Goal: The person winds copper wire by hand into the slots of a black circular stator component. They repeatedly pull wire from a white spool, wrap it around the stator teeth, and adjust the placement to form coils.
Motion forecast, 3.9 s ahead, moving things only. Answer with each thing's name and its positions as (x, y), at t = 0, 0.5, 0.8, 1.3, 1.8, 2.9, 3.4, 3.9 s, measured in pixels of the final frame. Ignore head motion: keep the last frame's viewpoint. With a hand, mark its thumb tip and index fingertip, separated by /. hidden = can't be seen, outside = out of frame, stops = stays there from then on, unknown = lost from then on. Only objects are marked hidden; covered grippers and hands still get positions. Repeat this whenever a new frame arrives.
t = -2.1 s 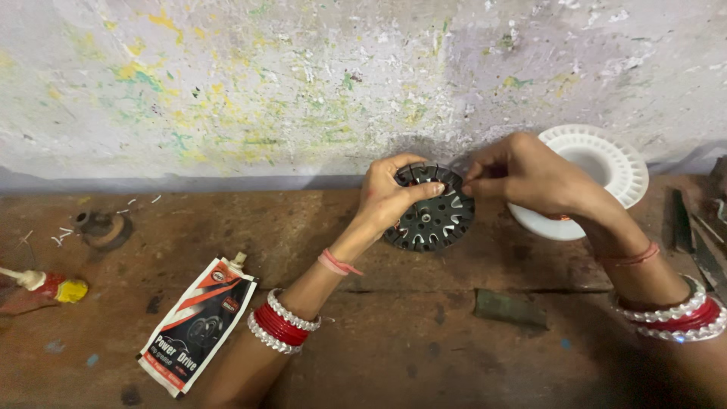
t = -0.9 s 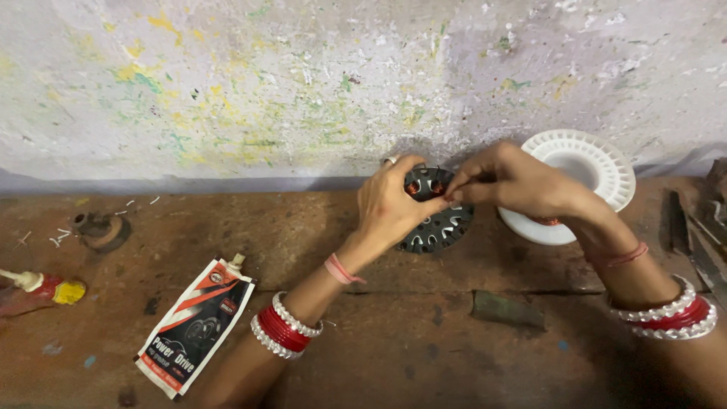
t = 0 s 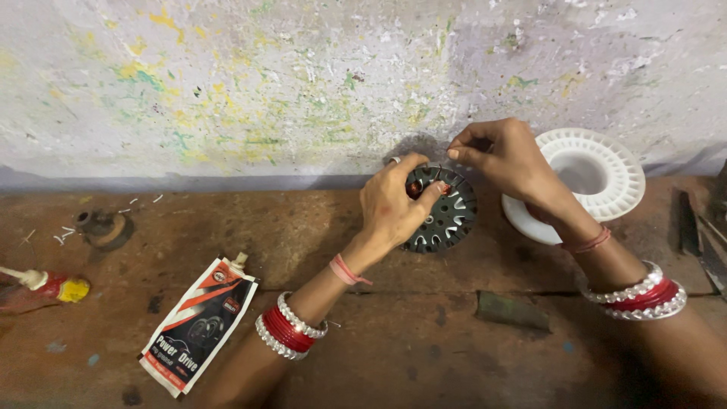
white spool of copper wire: (574, 186) (574, 186) (574, 186) (574, 186) (574, 186) (574, 186) (574, 186) (587, 200)
thin copper wire strand: (446, 157) (441, 163) (444, 161) (446, 170) (450, 169) (458, 170) hidden hidden
left hand: (441, 187)/(426, 163) (444, 190)/(430, 167) (441, 192)/(440, 162) (429, 189)/(433, 185) (425, 185)/(429, 186) (432, 175)/(434, 184) (433, 175)/(429, 191) (427, 174)/(420, 194)
right hand: (454, 154)/(455, 150) (452, 160)/(454, 157) (454, 166)/(449, 158) (459, 173)/(452, 167) (460, 179)/(454, 170) (455, 179)/(450, 182) (469, 159)/(459, 135) (536, 188)/(554, 124)

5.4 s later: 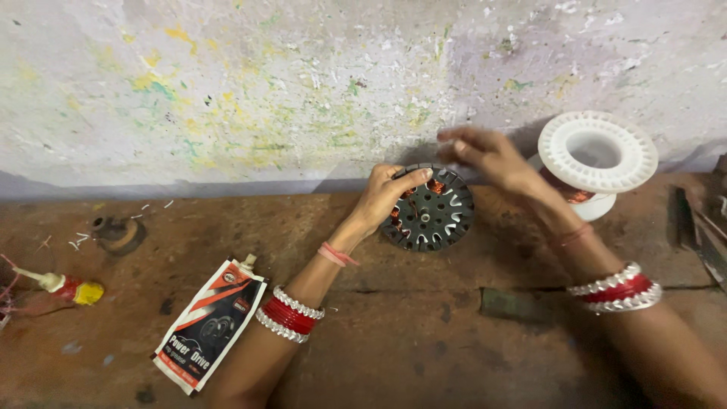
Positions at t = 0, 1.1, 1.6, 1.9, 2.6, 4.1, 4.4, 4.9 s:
thin copper wire strand: hidden (462, 177) (463, 175) (469, 169) (446, 193) (433, 210) stops
left hand: (425, 175)/(430, 184) (429, 175)/(429, 186) (423, 183)/(426, 191) (423, 181)/(427, 190) (422, 181)/(426, 187) (431, 182)/(432, 169) stops
right hand: (452, 141)/(435, 132) (462, 179)/(457, 181) (470, 174)/(470, 175) (474, 168)/(474, 170) (454, 188)/(453, 188) (439, 211)/(442, 206) stops

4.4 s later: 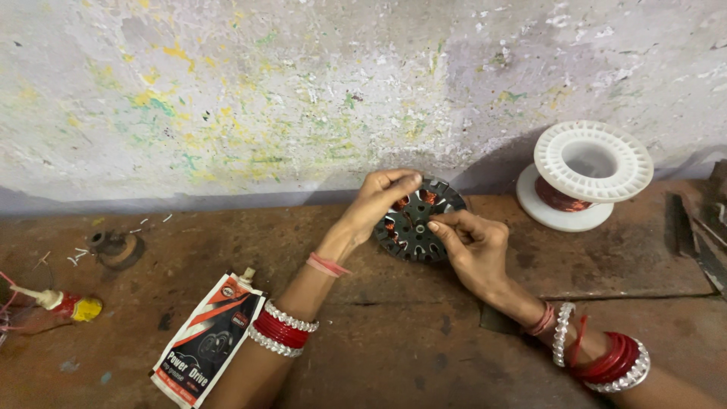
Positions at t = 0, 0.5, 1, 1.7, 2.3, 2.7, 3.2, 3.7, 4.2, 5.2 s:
thin copper wire strand: (428, 222) (428, 220) (428, 221) (428, 222) (430, 222) (440, 206) (442, 196) (406, 166) (402, 168) (421, 174)
left hand: (419, 183)/(425, 179) (418, 193)/(429, 179) (395, 199)/(399, 176) (419, 222)/(435, 212) (424, 227)/(424, 209) (418, 214)/(415, 207) (416, 208)/(412, 206) (417, 209)/(410, 204) (420, 214)/(415, 205) (415, 218)/(414, 205)
right hand: (434, 222)/(437, 218) (434, 222)/(437, 217) (434, 221)/(437, 217) (433, 223)/(435, 219) (437, 227)/(435, 219) (461, 205)/(458, 203) (458, 189)/(464, 186) (411, 161)/(413, 154) (408, 163)/(413, 161) (423, 185)/(422, 181)

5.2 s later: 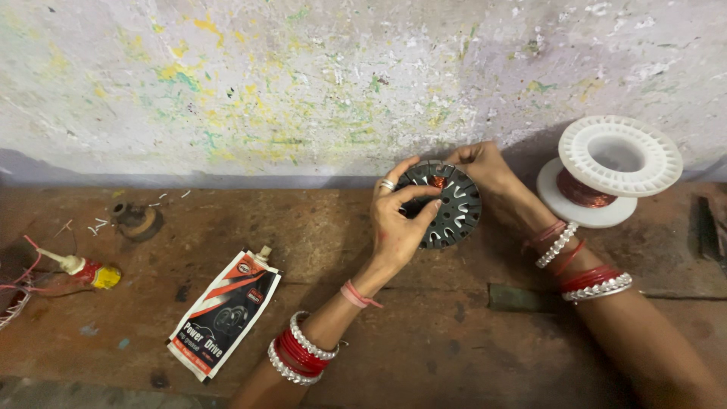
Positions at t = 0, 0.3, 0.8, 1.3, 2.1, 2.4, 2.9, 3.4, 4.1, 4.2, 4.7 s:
left hand: (437, 207)/(437, 193) (437, 208)/(437, 192) (436, 208)/(426, 166) (433, 207)/(427, 166) (430, 196)/(429, 164) (421, 186)/(421, 177) (421, 186)/(422, 180) (422, 189)/(421, 185) (413, 137)/(439, 159) (423, 131)/(446, 152) (436, 160)/(445, 155)
right hand: (445, 174)/(443, 170) (439, 179)/(439, 181) (441, 177)/(443, 183) (441, 175)/(446, 182) (441, 184)/(440, 184) (443, 188)/(439, 185) (440, 182)/(444, 190) (441, 183)/(440, 186) (455, 163)/(453, 170) (455, 159)/(458, 166) (462, 159)/(463, 163)

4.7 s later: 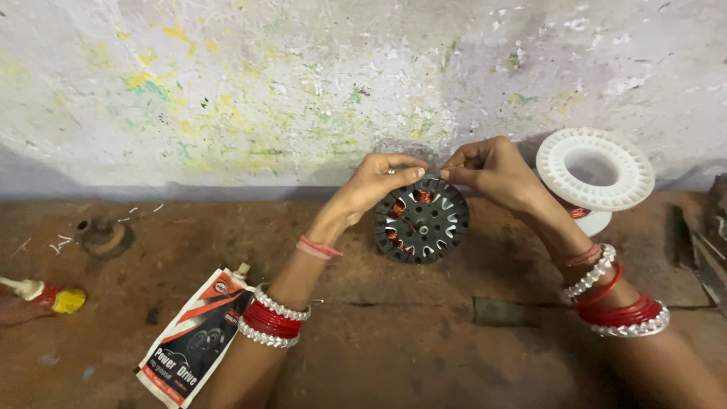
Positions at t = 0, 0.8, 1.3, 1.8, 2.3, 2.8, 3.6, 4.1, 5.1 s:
thin copper wire strand: (436, 173) (436, 171) (437, 171) (435, 172) (442, 186) (440, 198) stops
left hand: (419, 174)/(428, 169) (424, 173)/(427, 174) (424, 171)/(427, 172) (423, 168)/(429, 173) (426, 172)/(427, 171) (423, 171)/(425, 174) (424, 171)/(423, 175) (423, 169)/(421, 175) (430, 193)/(433, 187)
right hand: (445, 174)/(445, 178) (448, 170)/(455, 165) (449, 171)/(455, 170) (448, 180)/(455, 179) (455, 197)/(451, 191) (450, 206)/(444, 200) (449, 209)/(445, 202) (454, 206)/(449, 203) (457, 201)/(448, 195)

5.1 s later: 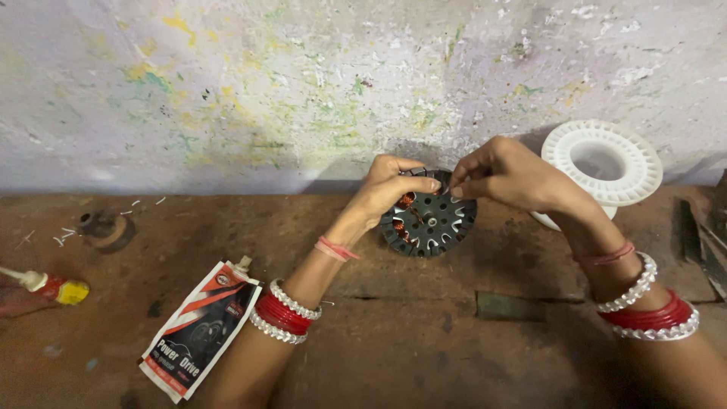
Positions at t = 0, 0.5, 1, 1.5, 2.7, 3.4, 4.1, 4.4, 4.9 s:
thin copper wire strand: (449, 190) (446, 197) (448, 200) (449, 198) (445, 171) (441, 166) (439, 166) (445, 169) (448, 172)
left hand: (435, 187)/(437, 181) (433, 188)/(437, 181) (440, 188)/(435, 178) (432, 170)/(431, 154) (441, 201)/(433, 199) (441, 200)/(431, 201) (441, 197)/(429, 199) (438, 195)/(411, 164) (438, 197)/(417, 167)
right hand: (462, 195)/(453, 189) (453, 205)/(444, 201) (454, 207)/(448, 203) (463, 196)/(452, 200) (452, 167)/(455, 164) (447, 162)/(449, 157) (448, 166)/(450, 165) (449, 172)/(447, 175) (450, 184)/(447, 184)

